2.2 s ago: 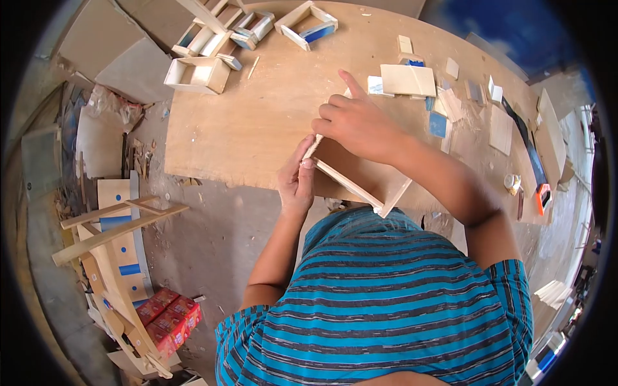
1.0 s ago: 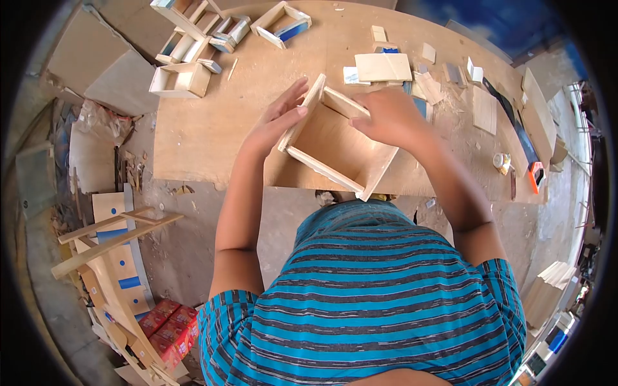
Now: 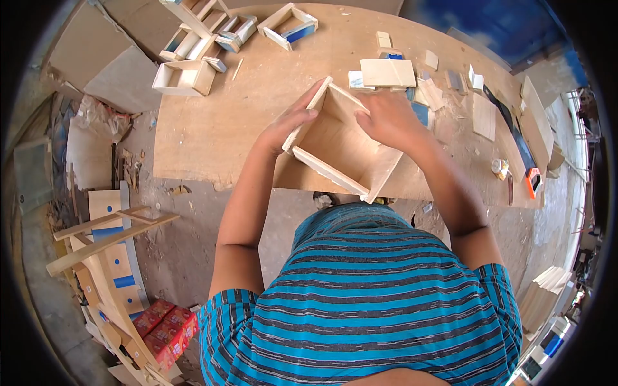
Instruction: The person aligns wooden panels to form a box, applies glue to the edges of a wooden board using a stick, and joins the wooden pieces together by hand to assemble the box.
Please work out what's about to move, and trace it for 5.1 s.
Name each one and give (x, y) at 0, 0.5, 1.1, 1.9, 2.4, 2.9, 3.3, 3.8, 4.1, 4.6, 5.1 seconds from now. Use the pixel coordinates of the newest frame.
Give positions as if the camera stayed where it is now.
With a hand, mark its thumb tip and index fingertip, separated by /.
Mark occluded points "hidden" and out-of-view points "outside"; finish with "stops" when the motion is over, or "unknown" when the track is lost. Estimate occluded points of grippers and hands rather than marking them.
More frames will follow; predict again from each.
right hand: (360, 114)/(363, 108) (359, 115)/(364, 109) (415, 125)/(417, 109) (399, 150)/(391, 137) (339, 182)/(350, 166) (328, 170)/(340, 166) (327, 172)/(337, 165) (330, 171)/(338, 167) (328, 174)/(336, 169) (329, 176)/(337, 174) (331, 177)/(337, 162)

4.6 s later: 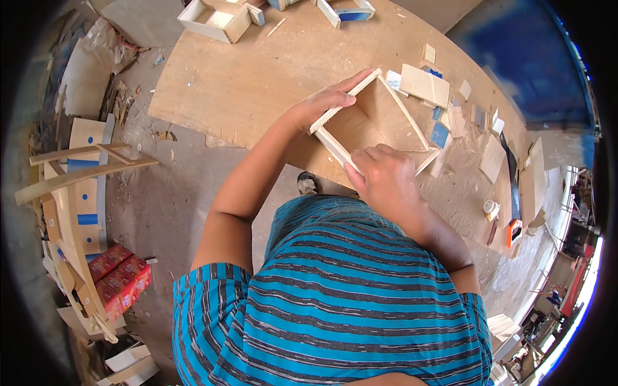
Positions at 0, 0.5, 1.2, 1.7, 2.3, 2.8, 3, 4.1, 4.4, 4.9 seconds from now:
left hand: (357, 100)/(371, 74) (358, 101)/(373, 73) (362, 105)/(382, 68) (357, 105)/(378, 71) (363, 105)/(381, 69) (360, 95)/(373, 69) (362, 100)/(375, 71) (361, 102)/(375, 73) (360, 95)/(370, 66) (374, 191)/(398, 170)
right hand: (353, 168)/(363, 169) (354, 170)/(366, 157) (409, 113)/(413, 87) (403, 109)/(404, 93) (405, 111)/(410, 92) (439, 168)/(439, 148) (427, 168)/(430, 144) (420, 166)/(421, 144) (420, 169)/(422, 146) (412, 194)/(403, 180)

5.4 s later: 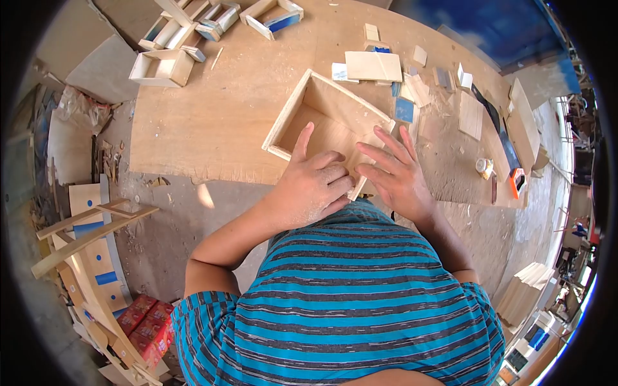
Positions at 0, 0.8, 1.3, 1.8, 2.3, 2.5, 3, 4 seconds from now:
open plywood box: (327, 129) (327, 129) (328, 134) (328, 134) (328, 133) (327, 133) (326, 137) (355, 137)
left hand: (344, 197)/(346, 187) (355, 214)/(360, 179) (256, 104)/(286, 83) (277, 106)/(296, 96) (272, 103)/(294, 79) (281, 78)/(296, 62) (320, 66)/(329, 77) (212, 79)/(243, 65)
right hand: (380, 179)/(364, 170) (377, 177)/(363, 160) (352, 194)/(384, 130) (347, 192)/(377, 131) (368, 178)/(396, 127) (400, 130)/(412, 97) (366, 92)/(352, 86) (467, 78)/(430, 65)

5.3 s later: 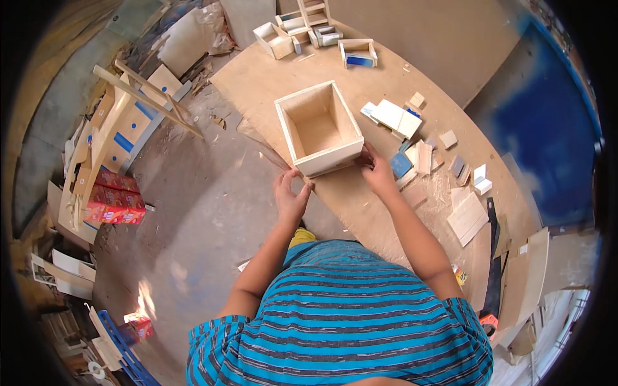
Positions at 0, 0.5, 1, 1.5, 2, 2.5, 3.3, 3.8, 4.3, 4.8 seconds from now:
open plywood box: (320, 128) (321, 129) (316, 133) (323, 129) (323, 129) (324, 128) (321, 131) (327, 132) (336, 135) (335, 134)
left hand: (310, 185)/(297, 172) (311, 182)/(306, 176) (299, 189)/(296, 184) (308, 188)/(307, 176) (309, 184)/(305, 176) (298, 189)/(292, 178) (280, 136)/(282, 123) (286, 131)/(290, 122) stops
right hand: (364, 167)/(363, 142) (360, 161)/(358, 140) (378, 147)/(373, 113) (363, 170)/(368, 142) (362, 165)/(366, 134) (366, 126)/(356, 124) (306, 129)/(302, 132) (313, 131)/(318, 133) (323, 140)/(325, 140) (313, 133)/(316, 135)

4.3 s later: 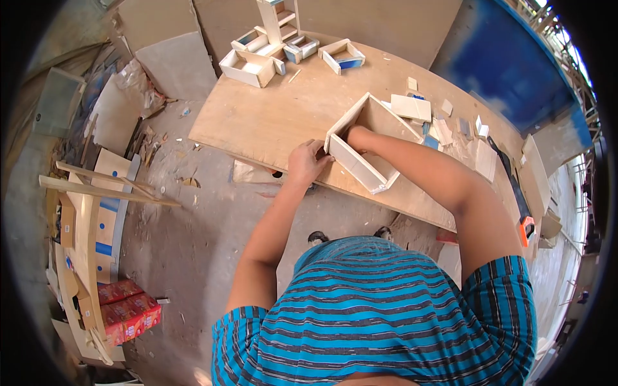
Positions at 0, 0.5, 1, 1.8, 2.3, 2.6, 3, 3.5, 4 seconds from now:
left hand: (332, 159)/(324, 149) (326, 157)/(324, 146) (321, 160)/(318, 144) (388, 146)/(384, 145) (363, 109)/(357, 117) (326, 102)/(326, 113) (332, 110)/(333, 115) (340, 113)/(346, 136) (335, 134)/(343, 141)
right hand: (351, 152)/(352, 151) (342, 149)/(344, 150) (394, 109)/(387, 109) (407, 161)/(402, 153) (408, 175)/(407, 162) (405, 179)/(400, 166) (404, 182)/(402, 164) (409, 167)/(406, 158) (404, 166)/(399, 157)

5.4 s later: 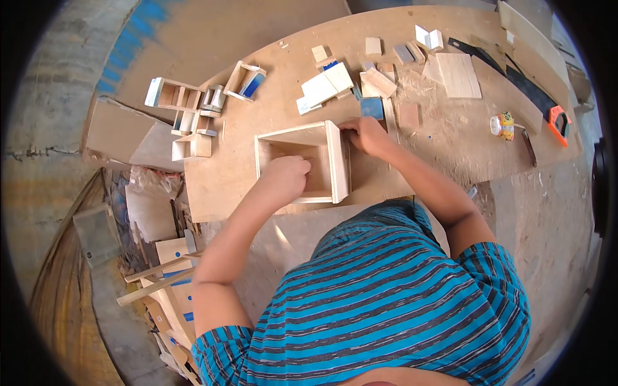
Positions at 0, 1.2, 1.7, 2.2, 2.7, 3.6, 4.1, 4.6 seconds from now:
left hand: (302, 175)/(307, 168) (321, 176)/(329, 161) (322, 177)/(332, 158) (324, 174)/(341, 149) (323, 173)/(337, 156) (323, 176)/(335, 156) (315, 193)/(324, 173) (318, 212)/(324, 195)
right hand: (350, 134)/(338, 128) (331, 126)/(330, 125) (337, 131)/(334, 128) (332, 124)/(334, 128) (332, 126)/(334, 129) (335, 133)/(333, 129) (305, 149)/(306, 102) (355, 203)/(355, 175)

